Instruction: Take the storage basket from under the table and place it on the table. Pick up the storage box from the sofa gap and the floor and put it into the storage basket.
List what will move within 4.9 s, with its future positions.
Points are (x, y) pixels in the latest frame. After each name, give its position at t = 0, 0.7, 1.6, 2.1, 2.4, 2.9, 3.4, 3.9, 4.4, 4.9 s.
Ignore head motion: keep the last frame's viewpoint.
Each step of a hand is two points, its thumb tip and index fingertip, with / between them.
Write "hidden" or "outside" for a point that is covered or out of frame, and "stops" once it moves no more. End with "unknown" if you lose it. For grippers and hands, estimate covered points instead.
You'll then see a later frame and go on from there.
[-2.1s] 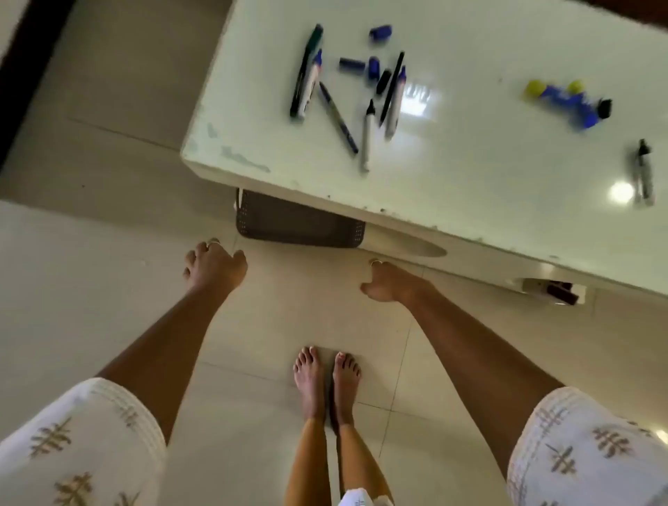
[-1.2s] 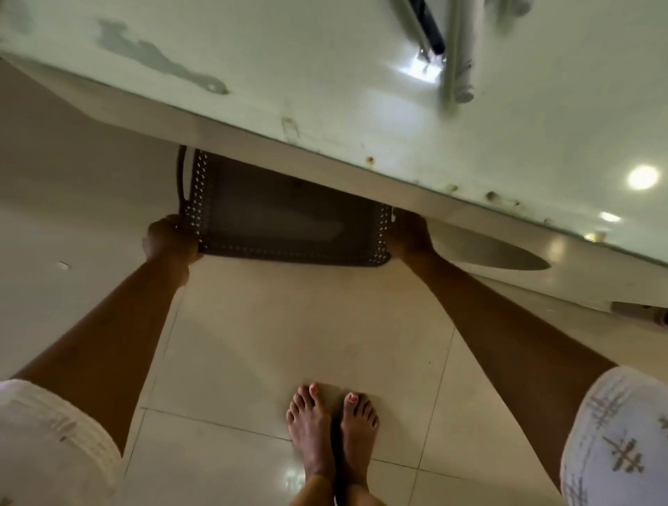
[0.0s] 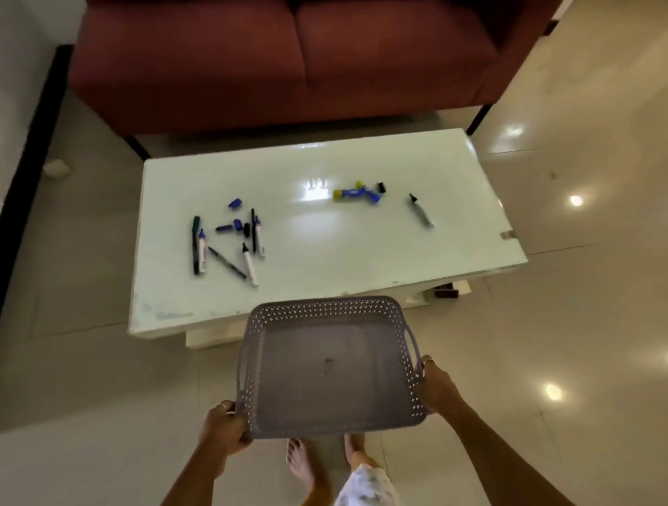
gray perforated storage basket: (329, 366) (452, 272) (423, 247) (421, 231) (421, 228) (423, 227) stops
left hand: (249, 421)/(249, 416) (388, 317)/(387, 309) (369, 287)/(363, 286) (371, 273)/(363, 270) (373, 271)/(362, 269) (379, 271)/(364, 264) (395, 293)/(371, 290) (420, 278)/(389, 263) (546, 188)/(514, 158) (622, 107)/(586, 83)
right hand: (414, 381)/(418, 377) (518, 290)/(522, 285) (485, 262)/(484, 258) (483, 247)/(482, 240) (483, 243)/(482, 234) (485, 240)/(482, 238) (501, 280)/(499, 282) (523, 282)/(514, 278) (625, 209)/(611, 202) outside

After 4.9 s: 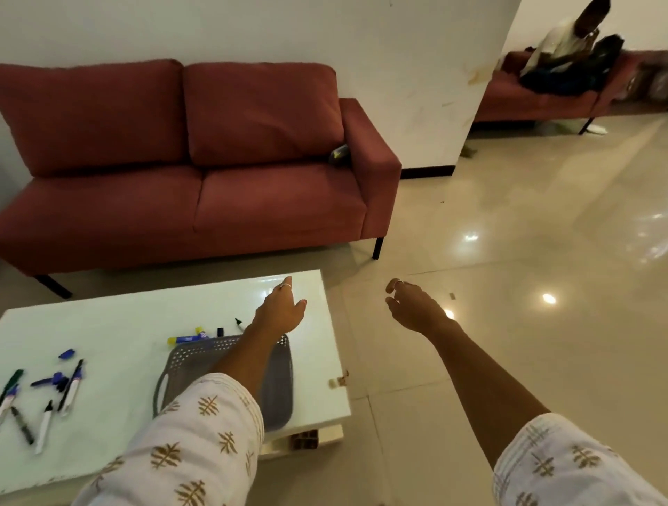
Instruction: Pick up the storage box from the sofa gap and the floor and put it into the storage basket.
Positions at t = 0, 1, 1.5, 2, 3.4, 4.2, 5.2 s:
square box with blue-gray lid: (339, 154) (339, 154) (339, 154) (339, 154) (324, 145) (239, 163) (249, 310)
left hand: (303, 300)/(286, 276) (365, 190)/(351, 163) (341, 149)/(323, 127) (318, 134)/(301, 116) (294, 146)/(286, 149) (241, 200)/(225, 213) (286, 330)/(289, 364)
right hand: (389, 298)/(389, 290) (410, 175)/(408, 177) (374, 140)/(370, 138) (343, 129)/(342, 133) (323, 149)/(327, 156) (242, 176)/(242, 182) (232, 333)/(236, 336)

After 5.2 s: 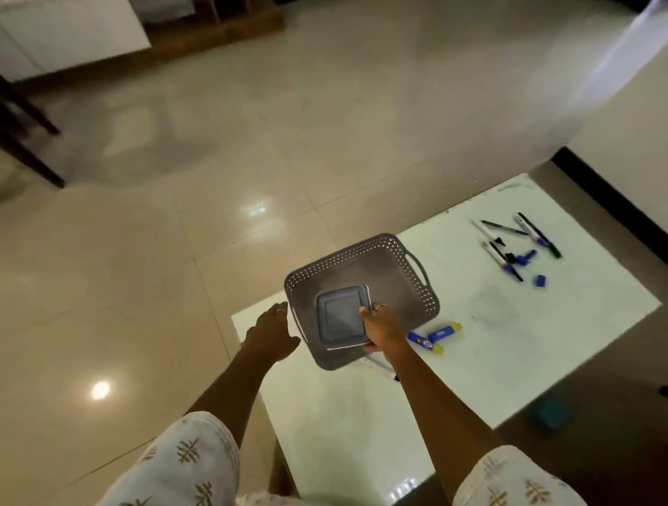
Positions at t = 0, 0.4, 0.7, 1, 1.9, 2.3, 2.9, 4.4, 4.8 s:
square box with blue-gray lid: (343, 316) (315, 300) (314, 292) (312, 293) (321, 296) stops
teal box with white lid: (551, 413) (551, 413) (551, 413) (551, 413) (551, 413) (551, 413) (551, 413) (637, 397) outside
left hand: (299, 336)/(282, 299) (306, 337)/(278, 294) (307, 338)/(282, 294) (310, 338)/(282, 296) (502, 423)/(499, 382) (596, 473)/(581, 433) (641, 454)/(630, 410) (616, 386)/(601, 396) (650, 328)/(623, 346)
right hand: (362, 305)/(361, 314) (330, 290)/(335, 297) (334, 290)/(335, 292) (326, 298)/(341, 286) (580, 441)/(579, 430) outside outside (643, 392)/(654, 407) outside

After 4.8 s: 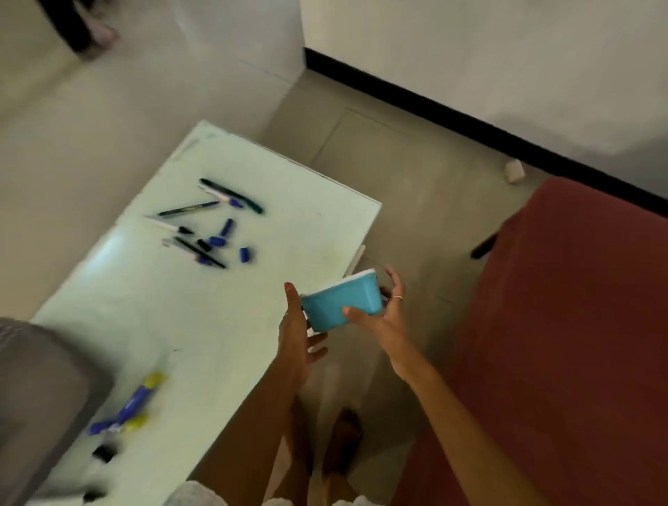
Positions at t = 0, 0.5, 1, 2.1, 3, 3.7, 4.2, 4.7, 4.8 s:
teal box with white lid: (342, 300) (122, 408) outside outside stops
left hand: (292, 287)/(310, 303) (90, 420)/(93, 413) outside outside (417, 192)/(395, 184) (550, 56)/(519, 66) (598, 58)/(577, 62) (500, 148)/(494, 146) (489, 154)/(483, 153)
right hand: (345, 312)/(382, 266) (127, 397)/(147, 350) outside (100, 395)/(90, 382) (532, 205)/(517, 209) (667, 107)/(654, 111) (633, 113)/(636, 106) (541, 171)/(535, 175) (532, 173)/(526, 178)

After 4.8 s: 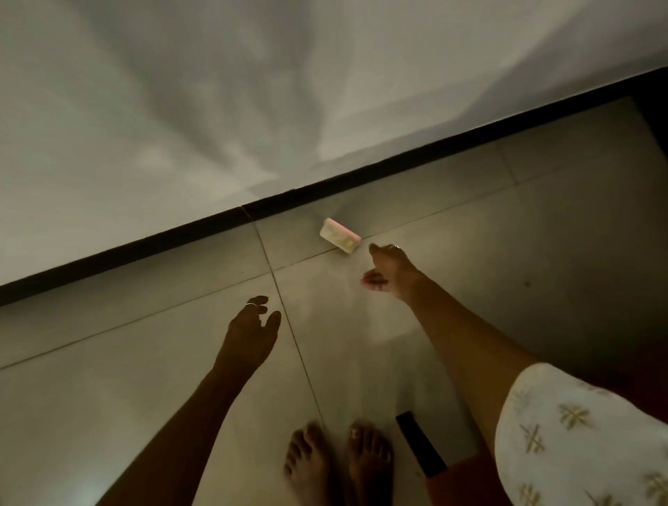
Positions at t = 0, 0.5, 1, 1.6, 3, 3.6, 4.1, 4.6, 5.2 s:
small box with pink lid: (340, 236) (334, 237) outside hidden hidden hidden hidden hidden hidden
left hand: (277, 313)/(266, 299) (267, 306)/(261, 293) outside unknown
right hand: (370, 248)/(368, 259) (342, 231)/(346, 234) (46, 312)/(73, 220) unknown

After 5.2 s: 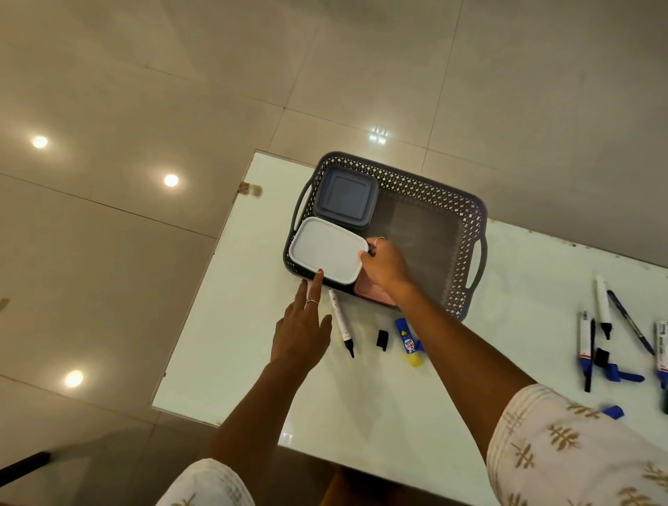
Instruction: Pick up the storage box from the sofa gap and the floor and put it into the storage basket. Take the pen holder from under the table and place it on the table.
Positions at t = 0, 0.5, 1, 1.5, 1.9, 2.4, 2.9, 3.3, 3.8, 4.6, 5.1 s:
white marker with black tip: (341, 323) (341, 323) (341, 323) (341, 323) (343, 324) (353, 352) (367, 353) (365, 380) hidden hidden hidden
left hand: (330, 312)/(318, 266) (324, 316)/(314, 272) (325, 335)/(310, 290) (319, 378)/(297, 336) (308, 398)/(282, 358) (319, 389)/(294, 348) (317, 393)/(293, 348) (288, 339)/(272, 297) outside outside outside
right hand: (362, 252)/(364, 241) (359, 249)/(358, 244) (396, 282)/(392, 263) (369, 353)/(330, 328) (359, 336)/(332, 318) (364, 360)/(345, 351) (383, 372)/(357, 352) (367, 339)/(336, 315) (184, 297)/(205, 275) (194, 81)/(194, 96) (416, 14)/(409, 31)

